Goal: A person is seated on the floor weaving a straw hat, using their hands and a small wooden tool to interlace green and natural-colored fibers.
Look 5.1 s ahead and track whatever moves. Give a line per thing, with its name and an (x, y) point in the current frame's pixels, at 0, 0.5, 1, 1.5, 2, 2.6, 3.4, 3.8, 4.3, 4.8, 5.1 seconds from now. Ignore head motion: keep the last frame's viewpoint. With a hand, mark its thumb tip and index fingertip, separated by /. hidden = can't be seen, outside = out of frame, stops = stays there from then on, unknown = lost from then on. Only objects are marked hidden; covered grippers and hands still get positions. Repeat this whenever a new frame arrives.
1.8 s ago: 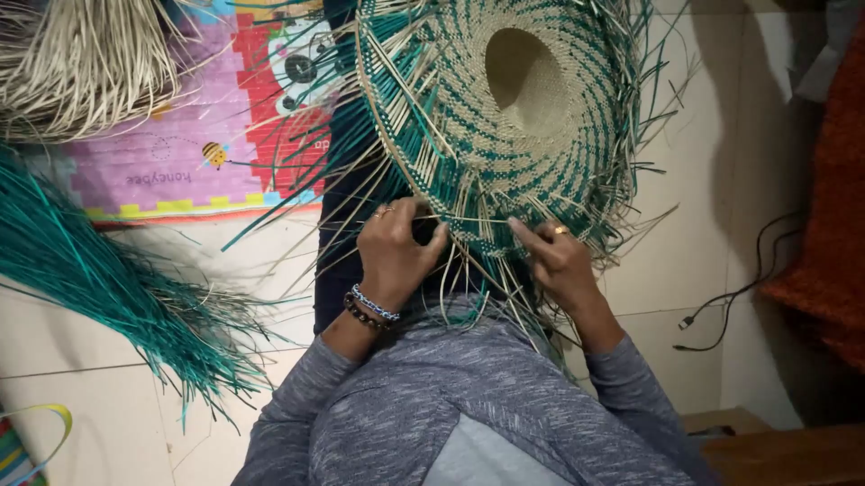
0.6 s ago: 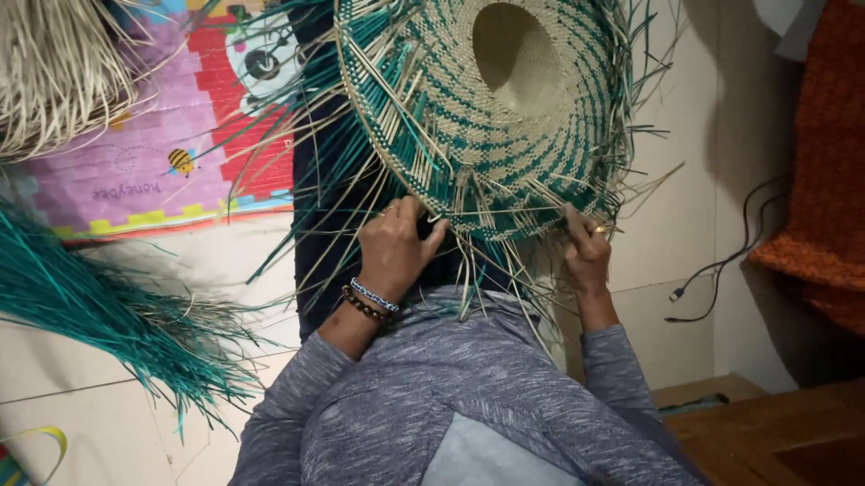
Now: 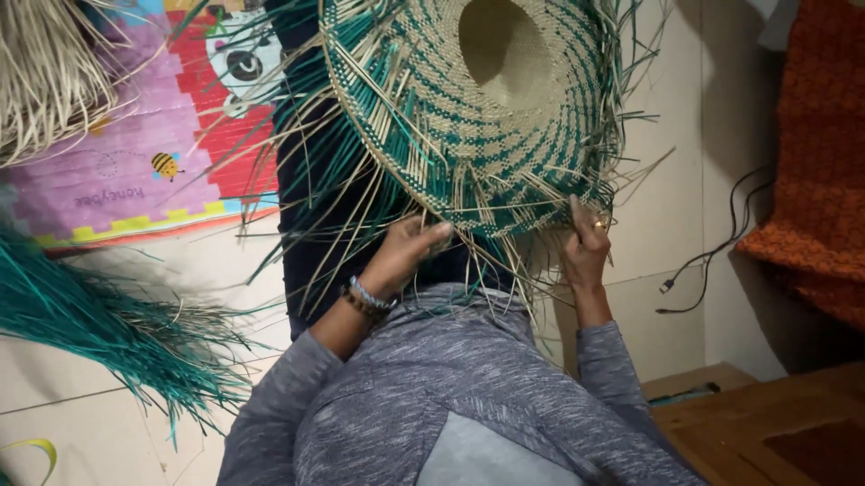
green and natural woven straw hat: (472, 74) (450, 98) (425, 100) (345, 96) (398, 73) (388, 81) (386, 80) (381, 76) (378, 82) stops
small wooden weaving tool: hidden hidden hidden hidden (524, 233) (471, 225) (465, 223) (472, 228) (482, 235) (471, 225) hidden
left hand: (448, 226)/(443, 225) (422, 197)/(412, 178) (341, 219)/(336, 198) (345, 277)/(319, 264) (319, 206)/(301, 185) (314, 217)/(310, 195) (338, 216)/(337, 206) (317, 212)/(331, 214) (336, 224)/(344, 231) (344, 227)/(348, 220) (309, 258)/(312, 238)
right hand: (580, 226)/(574, 193) (585, 220)/(572, 196) (506, 216)/(483, 201) (478, 199)/(455, 186) (524, 176)/(512, 144) (380, 229)/(341, 218) (385, 225)/(354, 219) (394, 227)/(348, 217) (383, 238)/(353, 227) (375, 230)/(367, 229) (376, 227)/(370, 217)

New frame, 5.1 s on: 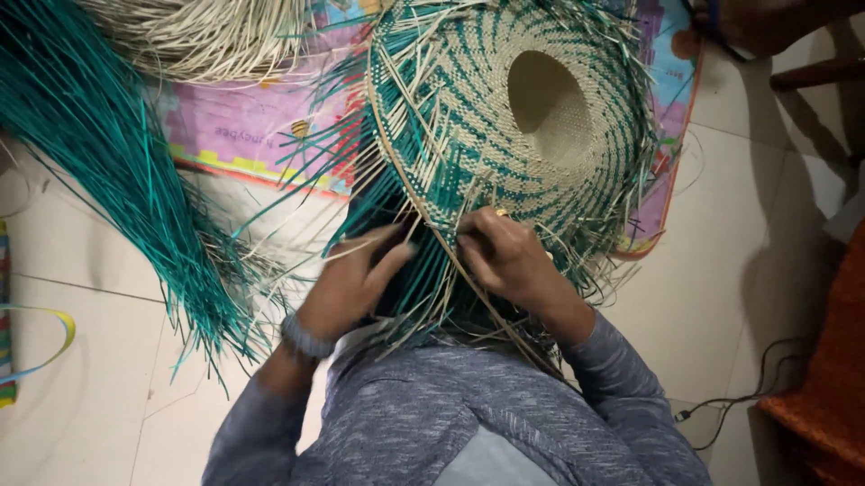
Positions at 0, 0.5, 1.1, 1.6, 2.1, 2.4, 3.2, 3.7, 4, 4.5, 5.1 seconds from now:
green and natural woven straw hat: (514, 127) (510, 129) (511, 129) (513, 129) (513, 131) (514, 131) (516, 131) (515, 130) (525, 129) (542, 128) (541, 123)
small wooden weaving tool: hidden hidden hidden hidden hidden hidden hidden hidden (549, 255) (582, 271) (589, 269)
left hand: (410, 242)/(407, 230) (426, 232)/(436, 218) (419, 235)/(435, 220) (424, 237)/(436, 231) (412, 243)/(418, 237) (422, 238)/(422, 232) (417, 232)/(421, 223) (422, 229)/(426, 217) (421, 220)/(414, 212) (398, 214)/(400, 229) (431, 208)/(424, 223)
right hand: (462, 238)/(461, 229) (462, 231)/(463, 227) (463, 231)/(462, 228) (465, 234)/(464, 231) (461, 233)/(461, 229) (460, 230)/(459, 228) (460, 232)/(460, 226) (457, 236)/(456, 228) (455, 232)/(453, 227) (495, 244)/(459, 215) (507, 250)/(464, 225)

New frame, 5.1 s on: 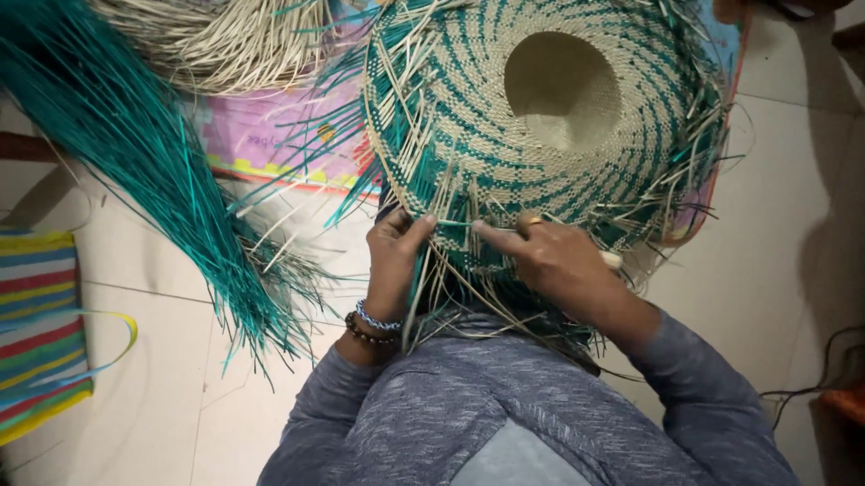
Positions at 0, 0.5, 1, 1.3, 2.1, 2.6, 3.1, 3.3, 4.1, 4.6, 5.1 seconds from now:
green and natural woven straw hat: (541, 115) (534, 119) (531, 119) (530, 119) (534, 122) (531, 127) stops
small wooden weaving tool: (607, 259) (588, 257) (568, 256) (573, 256) (589, 273) (565, 256) (559, 250) stops
left hand: (438, 212)/(432, 227) (434, 218)/(429, 226) (426, 231)/(428, 230) (429, 233)/(427, 228) (442, 232)/(444, 253) (452, 234)/(452, 245) (435, 256)/(438, 245) (431, 255)/(435, 237) (422, 261)/(421, 249) (428, 246)/(431, 239) (432, 242)/(437, 228)
right hand: (520, 246)/(475, 225) (507, 254)/(473, 233) (481, 248)/(448, 229) (482, 251)/(448, 233) (491, 262)/(460, 237) (482, 244)/(462, 230) (472, 243)/(460, 233) (468, 245)/(460, 238) stops

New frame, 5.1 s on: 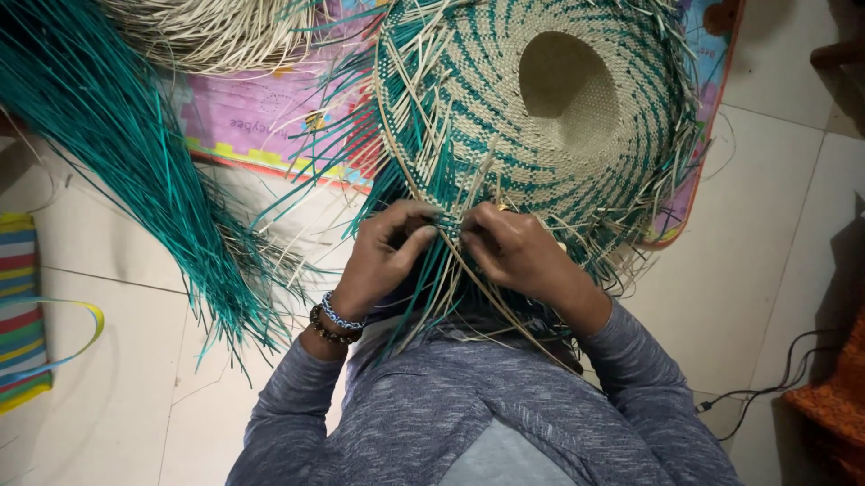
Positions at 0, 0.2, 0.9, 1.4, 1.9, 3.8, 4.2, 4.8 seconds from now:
green and natural woven straw hat: (538, 117) (537, 115) (537, 114) (542, 107) (515, 93) (550, 86) stops
small wooden weaving tool: (561, 247) (565, 250) (581, 258) hidden hidden hidden hidden hidden
left hand: (433, 229)/(440, 214) (440, 227)/(432, 222) (409, 205)/(428, 229) (405, 199)/(403, 210) (403, 288)/(417, 259) (506, 236)/(526, 225) (500, 238)/(523, 230) (499, 237)/(521, 227)
right hand: (468, 236)/(468, 227) (467, 237)/(467, 230) (491, 240)/(452, 212) (554, 233)/(525, 217) (554, 356)/(557, 352) (680, 274)/(691, 265) (647, 238)/(654, 232) (687, 267)/(705, 261)

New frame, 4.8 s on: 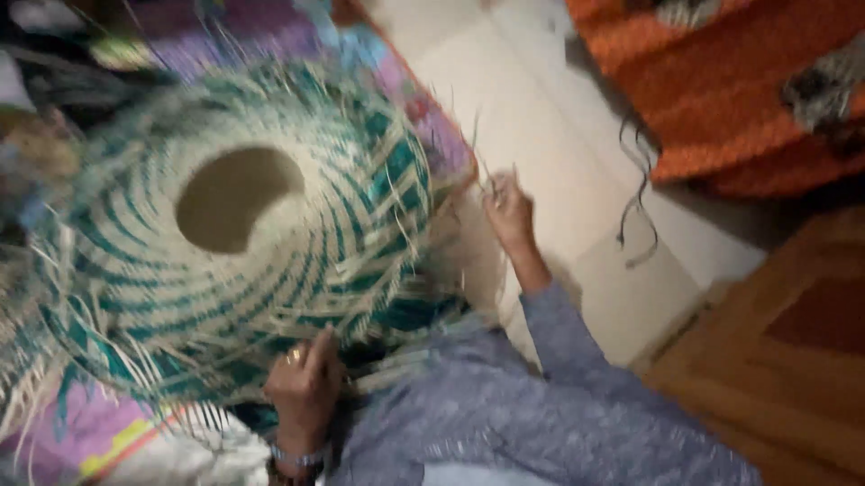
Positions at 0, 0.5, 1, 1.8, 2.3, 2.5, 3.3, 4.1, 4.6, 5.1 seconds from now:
left hand: (326, 348)/(329, 328) (328, 335)/(327, 325) (330, 337)/(325, 331) (334, 335)/(329, 330) (332, 325)/(326, 324) (324, 338)/(321, 329) (328, 339)/(324, 332) (333, 341)/(328, 334) (337, 343)/(336, 336) (340, 336)/(337, 335)
right hand: (488, 199)/(492, 183) (450, 215)/(447, 209) (438, 227)/(433, 228) (469, 194)/(469, 196) (436, 283)/(460, 279) (484, 283)/(488, 272) (435, 217)/(441, 230) (517, 246)/(517, 234) (447, 301)/(425, 281) (450, 248)/(437, 249)

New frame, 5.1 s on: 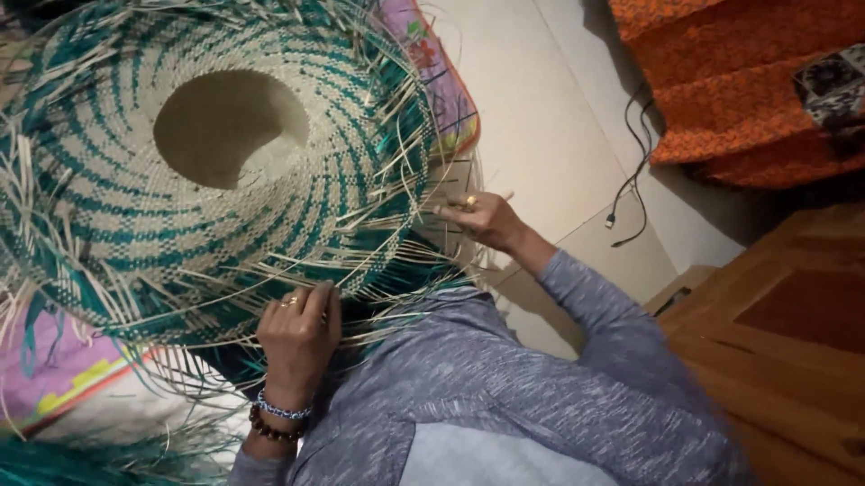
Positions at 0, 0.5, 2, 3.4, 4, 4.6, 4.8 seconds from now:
green and natural woven straw hat: (216, 162) (217, 150) (191, 164) (210, 186) (228, 181) (203, 205) (202, 204)
small wooden weaving tool: (504, 198) (540, 155) hidden (421, 238) (429, 233) hidden hidden
left hand: (332, 288)/(329, 286) (334, 291)/(330, 286) (358, 288)/(358, 278) (201, 348)/(204, 339) (225, 357)/(235, 353) (247, 359)/(253, 365) (252, 360)/(256, 362)
right hand: (449, 210)/(435, 209) (476, 172)/(468, 175) (401, 212)/(389, 202) (386, 286)/(371, 278) (401, 283)/(379, 280) (416, 289)/(372, 288) (469, 248)/(423, 226)

